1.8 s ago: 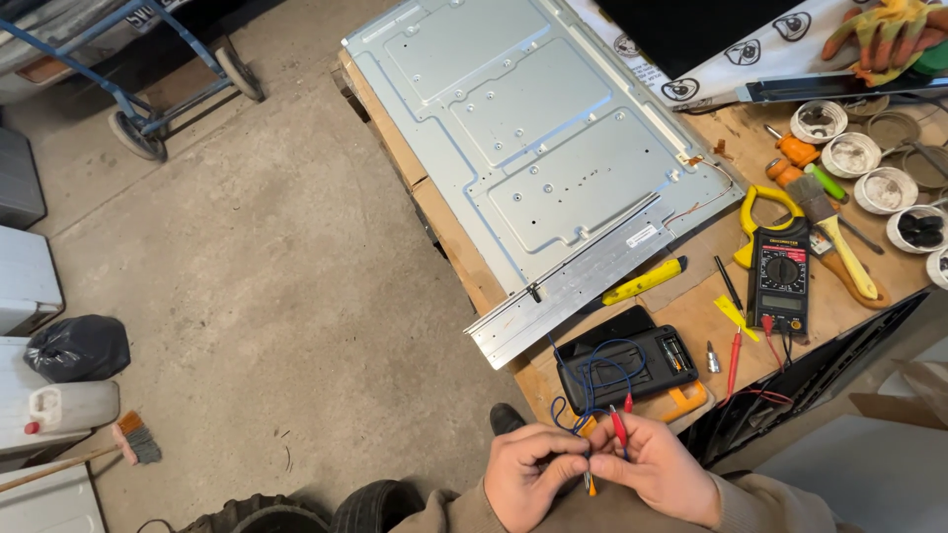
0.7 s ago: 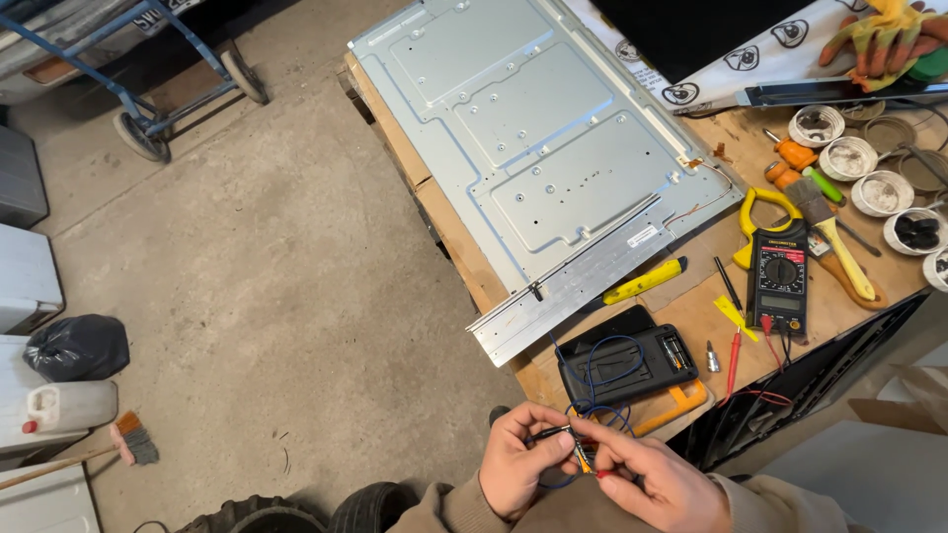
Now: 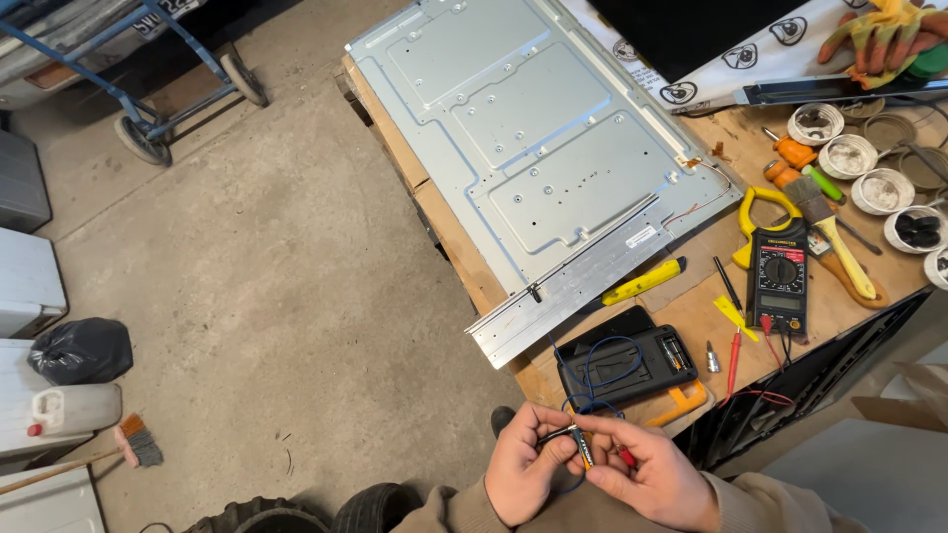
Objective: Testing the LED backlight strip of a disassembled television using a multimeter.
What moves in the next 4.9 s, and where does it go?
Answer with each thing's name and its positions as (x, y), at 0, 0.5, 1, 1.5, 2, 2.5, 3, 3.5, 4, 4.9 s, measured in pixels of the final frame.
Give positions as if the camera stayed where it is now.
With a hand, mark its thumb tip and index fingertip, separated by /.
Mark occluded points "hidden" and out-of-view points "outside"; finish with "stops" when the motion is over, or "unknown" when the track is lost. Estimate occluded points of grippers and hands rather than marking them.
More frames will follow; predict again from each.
left hand: (569, 439)/(568, 424) (568, 461)/(573, 446) (560, 456)/(563, 443) (598, 506)/(571, 433) (597, 496)/(570, 421) (592, 491)/(585, 447) (579, 472)/(578, 442) (578, 476)/(579, 448) (577, 474)/(581, 450) (574, 492)/(597, 469)
right hand: (595, 477)/(575, 420) (594, 464)/(583, 439) (598, 460)/(582, 439) (595, 465)/(580, 456) (591, 458)/(578, 455) (587, 464)/(577, 457) (618, 473)/(587, 439) (604, 486)/(581, 444) (603, 483)/(582, 449) (593, 495)/(585, 477)

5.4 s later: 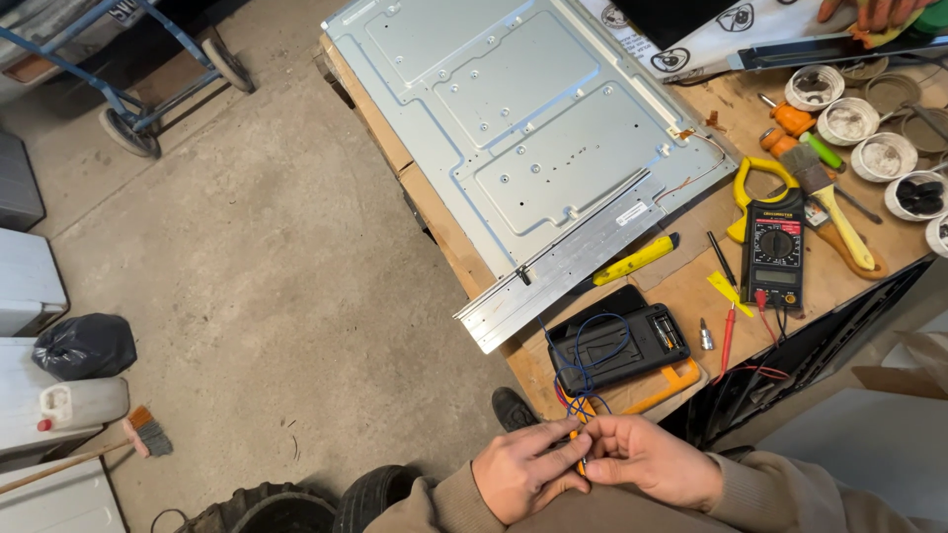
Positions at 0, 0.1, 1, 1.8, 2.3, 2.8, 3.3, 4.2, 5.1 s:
orange and black AA battery: (578, 452) (579, 453) (568, 452) (576, 452) (576, 448) (575, 445) (577, 439) stops
left hand: (585, 491)/(582, 441) (584, 490)/(584, 444) (560, 468)/(579, 447) (563, 462)/(585, 444) (575, 463)/(577, 439) (578, 458)/(573, 438) (579, 454)/(573, 432) (572, 443)/(573, 422) (583, 468)/(567, 406)
right hand: (589, 469)/(577, 455) (591, 468)/(579, 454) (605, 478)/(595, 474) (607, 462)/(600, 466) (606, 450)/(600, 448) (604, 443)/(593, 419) (605, 446)/(601, 426) (597, 451)/(589, 421) (594, 456)/(579, 452)

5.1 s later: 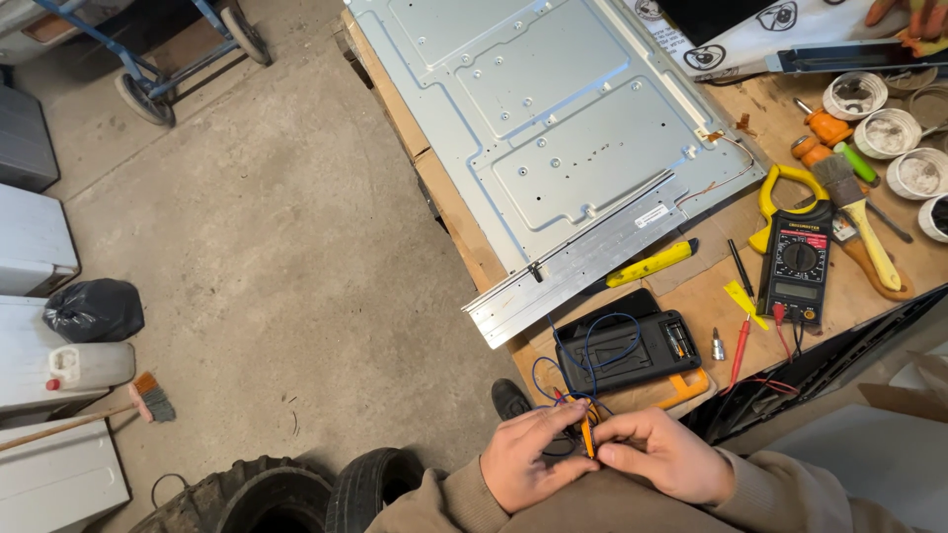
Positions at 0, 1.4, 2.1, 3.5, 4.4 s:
orange and black AA battery: (588, 438) (594, 458) stops
left hand: (592, 471)/(580, 408) (600, 491)/(601, 439) (599, 493)/(604, 454) (598, 494)/(608, 451) (596, 495)/(607, 446)
right hand: (603, 458)/(587, 453) (583, 390)/(558, 396) (613, 407)/(589, 407) (592, 410)/(572, 410) (589, 411)/(566, 410)

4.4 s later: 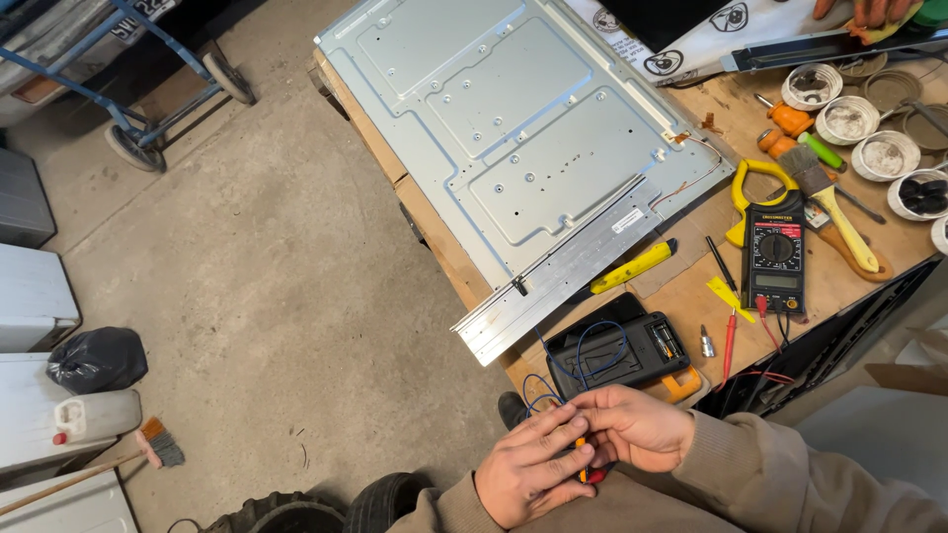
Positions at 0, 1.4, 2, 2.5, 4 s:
orange and black AA battery: (581, 456) (492, 446) (494, 456) (493, 463) (500, 480)
blue test leads with alligator clips: (573, 385) (558, 416) (551, 427) (540, 433) (555, 439)
left hand: (588, 499)/(593, 449) (508, 478)/(488, 427) (508, 486)/(483, 433) (511, 499)/(485, 443) (506, 494)/(506, 472)
right hand: (577, 416)/(556, 417) (673, 402)/(673, 386) (561, 388)/(557, 377) (550, 427)/(558, 427) (538, 424)/(543, 404)

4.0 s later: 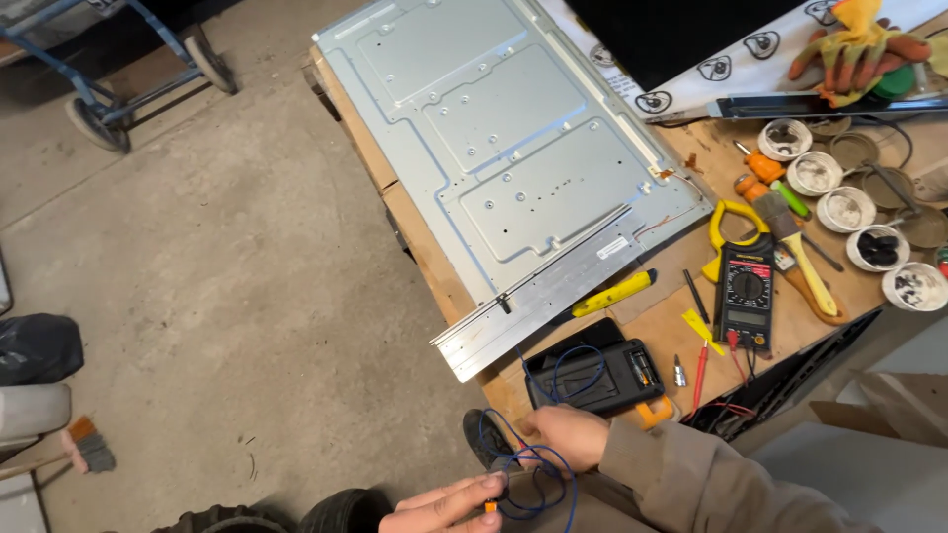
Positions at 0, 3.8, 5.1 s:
blue test leads with alligator clips: (542, 468) hidden (598, 396)

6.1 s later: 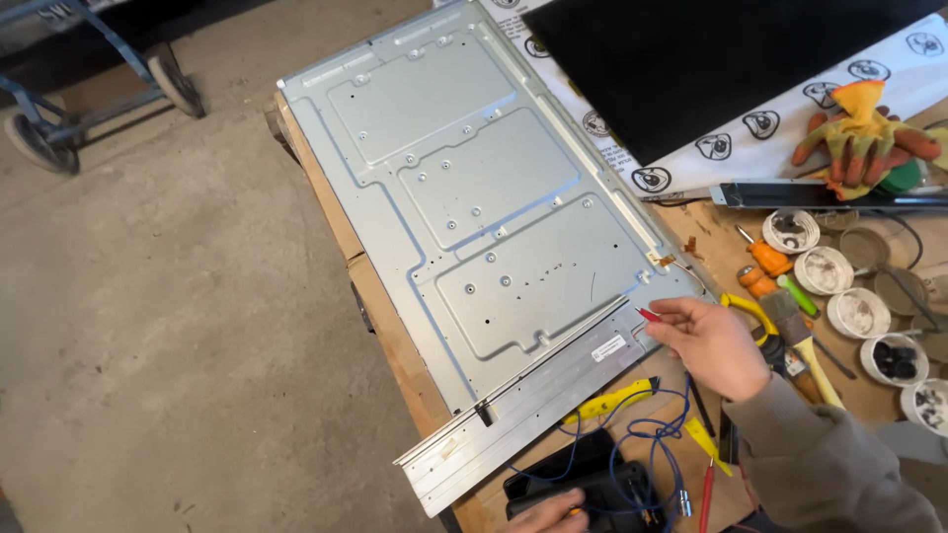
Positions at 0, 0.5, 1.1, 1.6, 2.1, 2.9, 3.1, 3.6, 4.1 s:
orange and black AA battery: (576, 517) (655, 472) (640, 445) (642, 444) (637, 446) (636, 451) (618, 464) outside outside
blue test leads with alligator clips: (646, 441) (644, 390) (629, 375) (631, 365) (631, 365) (630, 368) (616, 391) (608, 493) outside
left hand: (566, 522)/(571, 505) (660, 493)/(649, 450) (651, 476)/(629, 428) (654, 475)/(634, 428) (653, 473)/(632, 428) (650, 479)/(627, 431) (631, 493)/(609, 445) outside outside
right hand: (650, 331)/(643, 314) (613, 294)/(595, 280) (592, 285)/(581, 278) (594, 279)/(575, 273) (599, 277)/(585, 275) (597, 278)/(580, 270) (588, 294)/(587, 283) (622, 414)/(621, 386) (624, 468)/(604, 452)

